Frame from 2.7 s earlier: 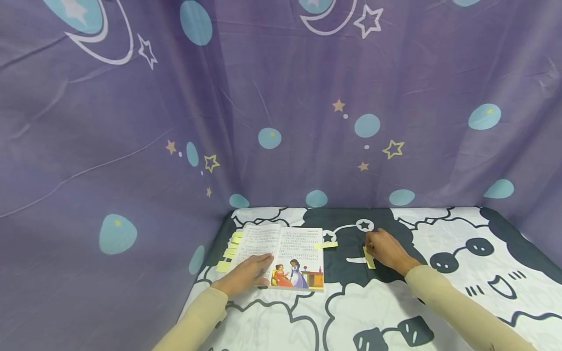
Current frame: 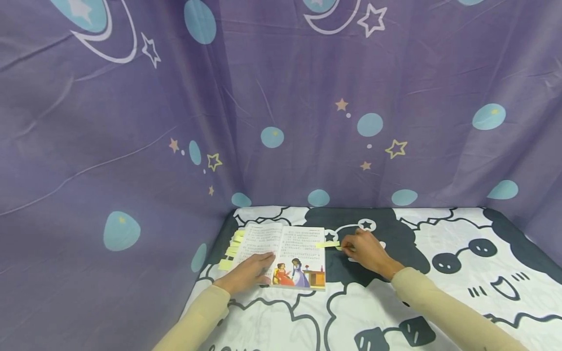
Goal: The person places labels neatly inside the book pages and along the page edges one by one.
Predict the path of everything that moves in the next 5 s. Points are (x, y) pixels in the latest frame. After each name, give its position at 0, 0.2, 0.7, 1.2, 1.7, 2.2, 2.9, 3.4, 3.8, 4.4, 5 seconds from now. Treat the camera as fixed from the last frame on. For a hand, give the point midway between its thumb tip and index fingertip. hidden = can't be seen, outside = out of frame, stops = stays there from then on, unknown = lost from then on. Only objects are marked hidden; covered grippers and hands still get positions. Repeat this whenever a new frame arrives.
yellow sticky label strip: (342, 249) (337, 249) (333, 252) hidden hidden hidden hidden (322, 262) (327, 261) stops
right hand: (337, 249) (332, 251) (321, 252) (317, 257) (317, 261) (315, 264) (318, 270) (319, 272) (327, 272) (331, 275) (336, 276)

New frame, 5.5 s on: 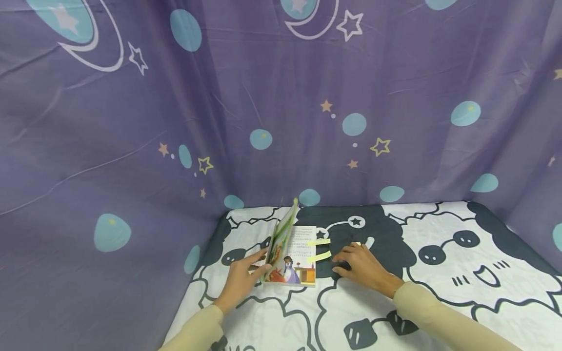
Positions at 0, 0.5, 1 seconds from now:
left hand: (262, 257) (277, 268) (279, 277)
right hand: (327, 267) (323, 281) (314, 285)

